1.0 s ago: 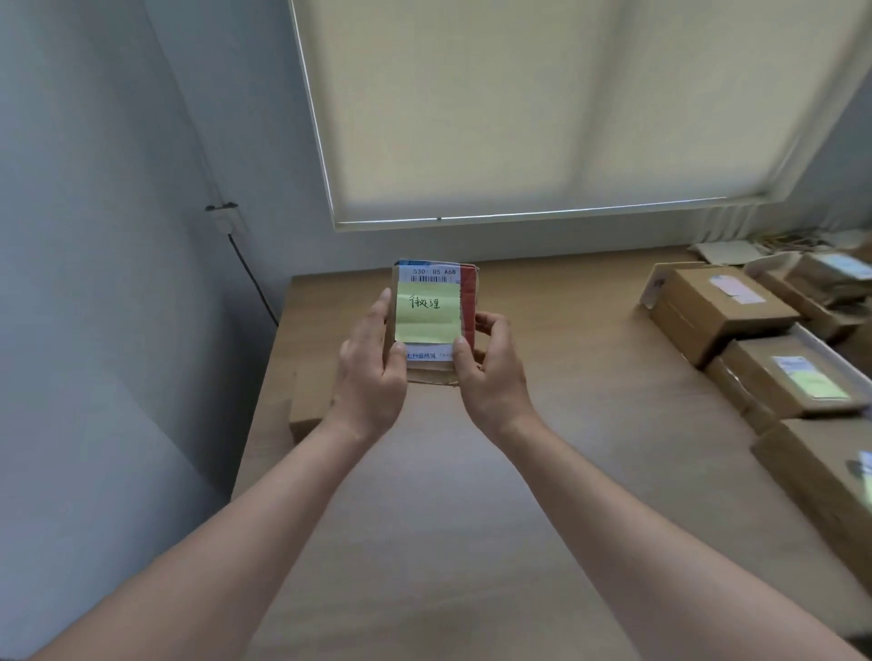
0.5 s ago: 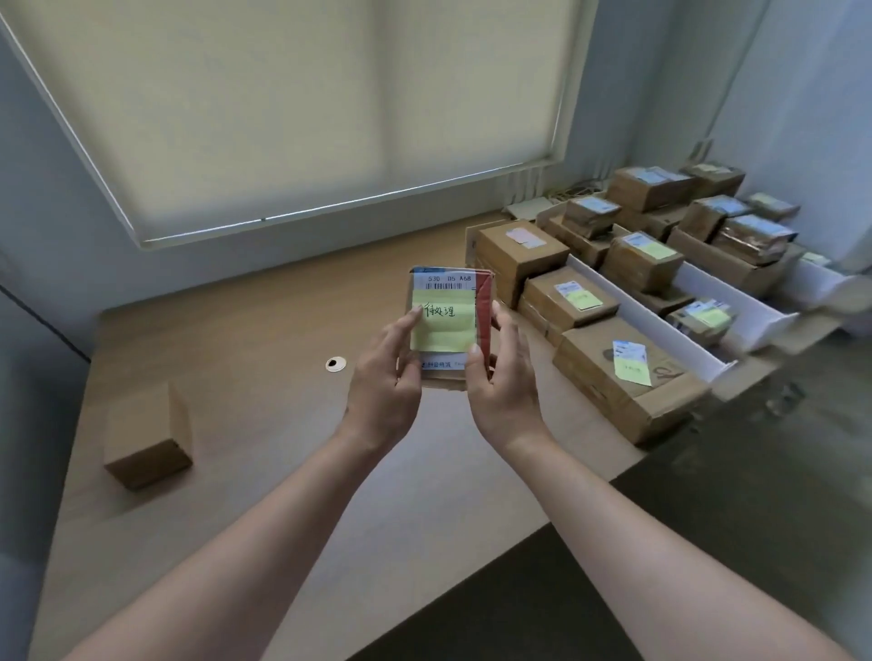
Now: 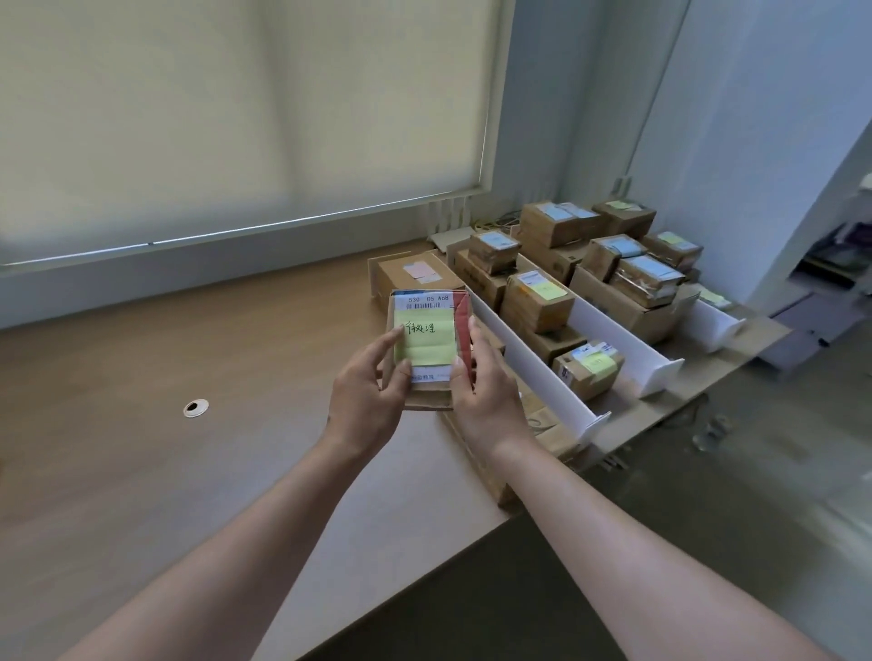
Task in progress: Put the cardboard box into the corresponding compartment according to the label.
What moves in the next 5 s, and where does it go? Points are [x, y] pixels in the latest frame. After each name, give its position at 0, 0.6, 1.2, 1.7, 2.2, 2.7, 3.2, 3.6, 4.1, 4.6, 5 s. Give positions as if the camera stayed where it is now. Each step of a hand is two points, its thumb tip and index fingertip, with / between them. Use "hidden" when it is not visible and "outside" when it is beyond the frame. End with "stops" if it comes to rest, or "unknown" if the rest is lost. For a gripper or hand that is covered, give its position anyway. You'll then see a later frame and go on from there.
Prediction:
small cardboard box with red tape and green note: [429, 343] [464, 293] [454, 310] stops
left hand: [407, 361]/[401, 323] [453, 296]/[445, 277] [455, 313]/[440, 298] [461, 311]/[444, 299] [438, 283]/[421, 275] [312, 301]/[279, 293] outside outside outside outside outside
right hand: [457, 353]/[473, 313] [484, 289]/[487, 267] [472, 305]/[468, 289] [474, 304]/[468, 287] [453, 270]/[444, 264] [330, 286]/[310, 270] [50, 481]/[45, 440] outside outside outside outside

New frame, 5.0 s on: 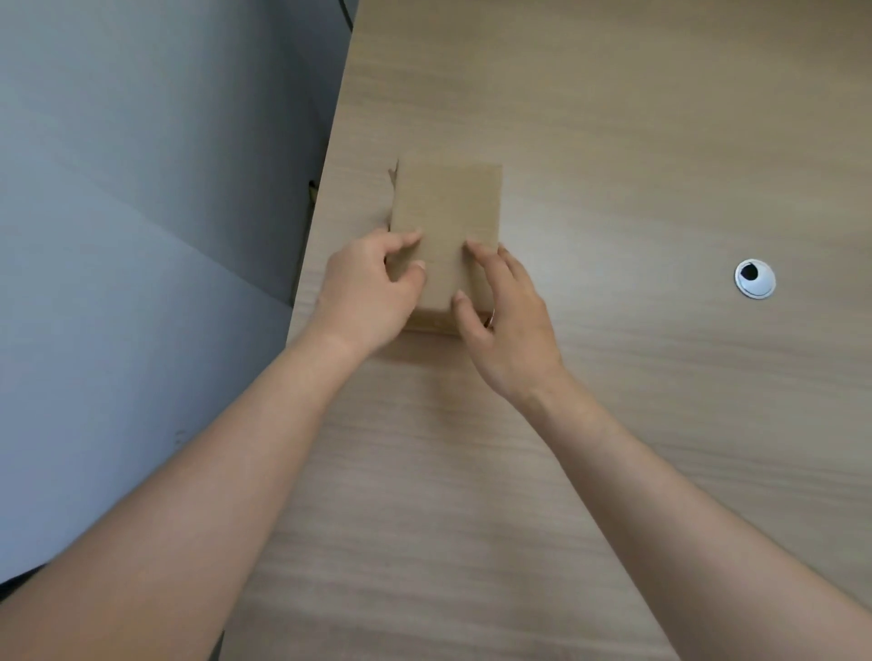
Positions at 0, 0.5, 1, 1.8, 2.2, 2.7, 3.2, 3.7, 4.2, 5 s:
cardboard box with black-scribbled label and green note: [444, 243] [487, 219] [761, 225] hidden hidden hidden hidden outside outside outside
left hand: [428, 264]/[422, 237] [415, 229]/[420, 189] unknown
right hand: [458, 297]/[471, 247] [522, 266]/[563, 203] outside unknown

